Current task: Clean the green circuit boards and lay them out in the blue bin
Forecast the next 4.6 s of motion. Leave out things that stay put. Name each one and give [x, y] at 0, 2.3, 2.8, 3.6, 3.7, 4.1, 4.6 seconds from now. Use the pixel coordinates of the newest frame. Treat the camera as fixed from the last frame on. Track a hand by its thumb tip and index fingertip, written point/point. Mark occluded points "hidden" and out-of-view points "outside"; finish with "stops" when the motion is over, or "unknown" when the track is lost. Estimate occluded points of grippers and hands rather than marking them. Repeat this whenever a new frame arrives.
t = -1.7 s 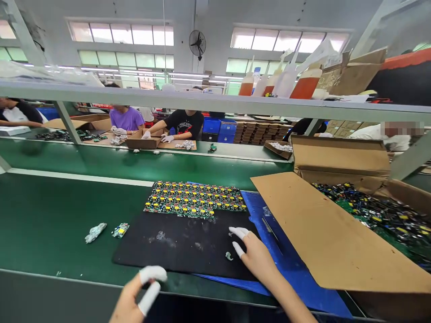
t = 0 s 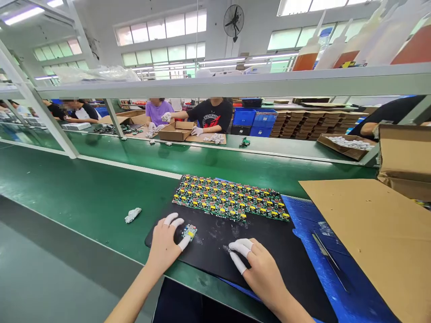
small circuit board with gray coating: [189, 233] [190, 235] [221, 251] [218, 253] [218, 253] [232, 212] [238, 229]
metal tweezers: [327, 255] hidden [282, 253] [255, 254] [256, 253] [278, 223] [282, 226]
left hand: [181, 231]/[180, 221] [185, 237]/[185, 227] [210, 253]/[216, 240] [213, 256]/[216, 242] [212, 254]/[216, 241] [233, 220]/[232, 204] [241, 239]/[239, 221]

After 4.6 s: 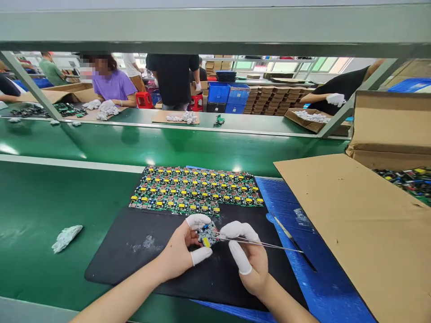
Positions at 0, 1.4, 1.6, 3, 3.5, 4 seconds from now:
small circuit board with gray coating: [207, 234] [197, 219] [188, 227] outside outside outside
metal tweezers: [259, 243] [226, 256] [229, 257] hidden hidden outside
left hand: [210, 249]/[208, 223] [195, 228]/[200, 211] [185, 230]/[197, 208] outside outside outside
right hand: [231, 238]/[224, 236] [239, 237]/[226, 230] [254, 248]/[233, 233] unknown

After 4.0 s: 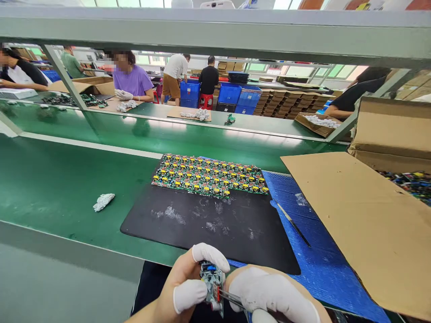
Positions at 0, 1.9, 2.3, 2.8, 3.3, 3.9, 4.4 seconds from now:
small circuit board with gray coating: [213, 286] hidden [209, 285] [210, 282] [195, 267] [62, 303] [69, 305]
metal tweezers: [253, 308] hidden hidden [244, 302] [252, 288] [92, 187] [100, 181]

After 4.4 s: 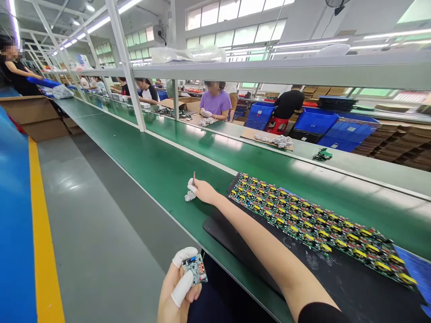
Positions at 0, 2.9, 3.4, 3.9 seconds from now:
small circuit board with gray coating: [195, 270] outside outside outside
metal tweezers: [194, 179] hidden hidden outside
whitish-gray lump of coating: [191, 196] [338, 278] stops
left hand: [189, 265]/[193, 251] outside/[302, 315] outside/[296, 312] outside/[306, 321]

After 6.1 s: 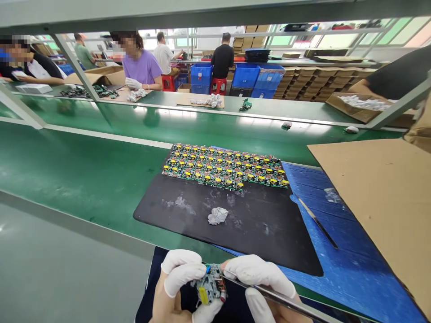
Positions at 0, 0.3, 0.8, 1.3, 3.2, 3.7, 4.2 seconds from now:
metal tweezers: [286, 301] [290, 300] [297, 297] [304, 291] [275, 304] hidden hidden
left hand: [211, 290]/[200, 270] [212, 292]/[201, 271] [213, 292]/[204, 273] [214, 296]/[202, 268] [212, 285]/[210, 274] stops
right hand: [252, 290]/[239, 280] [251, 283]/[243, 285] [256, 279]/[242, 279] [257, 273]/[241, 275] [260, 290]/[247, 275] unknown

